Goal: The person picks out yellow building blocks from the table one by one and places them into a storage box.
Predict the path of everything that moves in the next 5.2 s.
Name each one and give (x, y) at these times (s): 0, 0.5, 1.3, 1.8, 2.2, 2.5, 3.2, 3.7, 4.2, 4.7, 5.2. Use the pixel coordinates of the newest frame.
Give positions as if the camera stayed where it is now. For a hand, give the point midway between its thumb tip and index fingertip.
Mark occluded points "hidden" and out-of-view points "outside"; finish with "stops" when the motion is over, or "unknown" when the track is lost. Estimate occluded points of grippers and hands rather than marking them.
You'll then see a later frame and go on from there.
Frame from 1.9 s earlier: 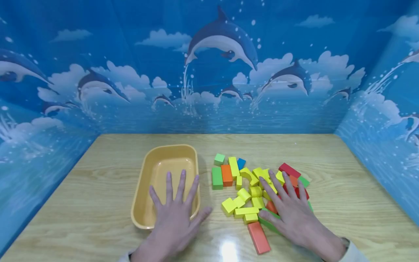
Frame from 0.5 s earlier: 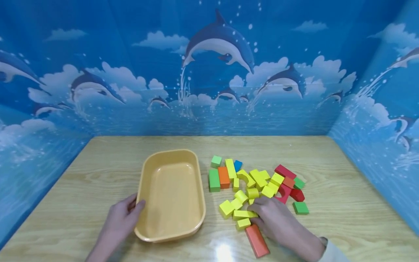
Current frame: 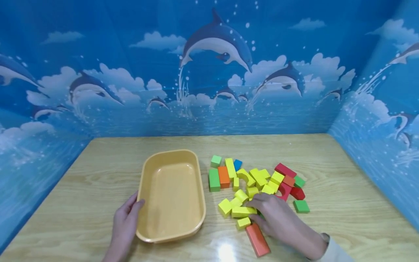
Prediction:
long yellow block: (244, 212) (215, 207) (181, 218) (184, 225) stops
square yellow block: (254, 203) (254, 203) (254, 203) (254, 203) (254, 203) (254, 203) (255, 203) (253, 203) (249, 194) (207, 189) (177, 205)
right hand: (246, 212) (218, 207) (186, 217) (196, 218) (189, 218) (222, 191) (251, 206) (250, 206) (243, 197) (202, 192) (178, 209)

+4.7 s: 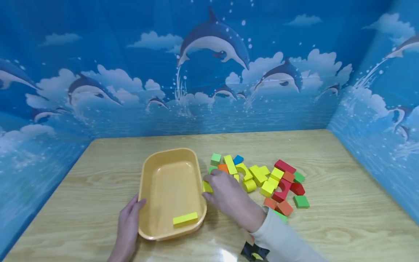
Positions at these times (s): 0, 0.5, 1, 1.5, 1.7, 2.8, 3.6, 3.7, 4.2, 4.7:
square yellow block: (208, 187) (178, 203) (179, 208) stops
rectangular yellow block: (258, 174) (258, 174) (258, 174) (258, 174) (258, 174) (255, 175) (255, 175) (255, 176) (255, 174) (231, 173)
right hand: (202, 190) (179, 208) (180, 213) (179, 205) (192, 189) (251, 178) (251, 176) (251, 176) (250, 174) (223, 173)

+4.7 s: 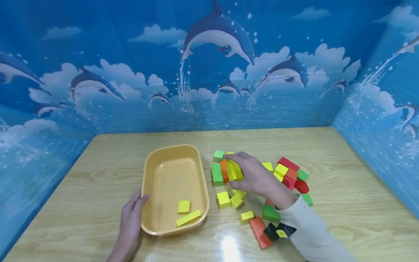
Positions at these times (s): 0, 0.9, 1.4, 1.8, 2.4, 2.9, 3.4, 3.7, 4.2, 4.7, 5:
rectangular yellow block: (234, 170) (183, 187) (181, 187) (181, 191) (184, 193) stops
long yellow block: (230, 154) (230, 154) (230, 154) (230, 154) (230, 154) (230, 154) (230, 157) (230, 158) (230, 160) (225, 157) (206, 160)
right hand: (226, 171) (177, 188) (179, 193) (175, 199) (174, 192) (198, 164) (231, 159) (233, 163) (234, 167) (229, 163) (210, 162)

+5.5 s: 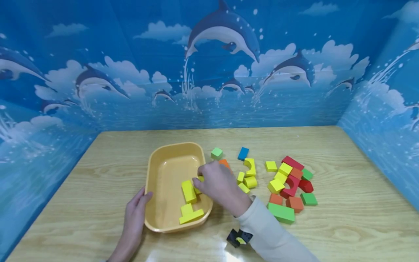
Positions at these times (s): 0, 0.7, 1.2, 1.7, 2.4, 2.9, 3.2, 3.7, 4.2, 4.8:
yellow arch block: (251, 167) (251, 167) (251, 167) (250, 166) (248, 164) (243, 163) (237, 162) (216, 166) (180, 191) (172, 207)
right hand: (196, 181) (197, 195) (200, 184) (234, 151) (250, 164) (238, 164) (230, 160) (208, 164) (173, 192) (167, 216)

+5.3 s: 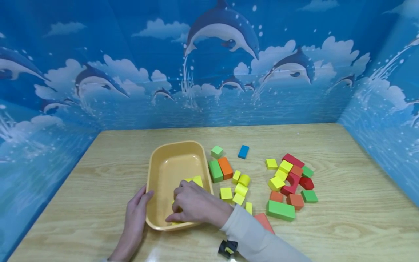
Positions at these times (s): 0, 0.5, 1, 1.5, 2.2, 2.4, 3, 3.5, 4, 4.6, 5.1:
yellow cube block: (286, 167) (286, 167) (286, 167) (284, 168) (282, 169) (282, 168) (274, 157) (204, 200) (168, 210) (171, 211) (172, 212)
right hand: (170, 219) (171, 217) (180, 199) (267, 165) (280, 169) (279, 168) (266, 158) (196, 203) (160, 215) stops

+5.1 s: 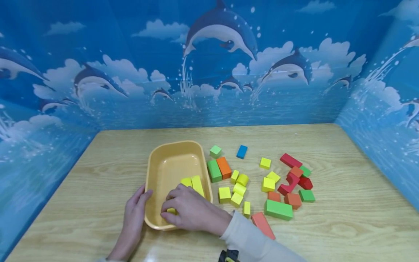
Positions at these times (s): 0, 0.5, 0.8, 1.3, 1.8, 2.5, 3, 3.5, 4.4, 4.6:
yellow cube block: (268, 185) (268, 185) (268, 185) (268, 185) (270, 184) (270, 183) (267, 180) (255, 176) (168, 191) (171, 195)
right hand: (160, 217) (164, 211) (197, 183) (258, 176) (259, 186) (262, 185) (260, 181) (248, 178) (166, 193) (168, 196)

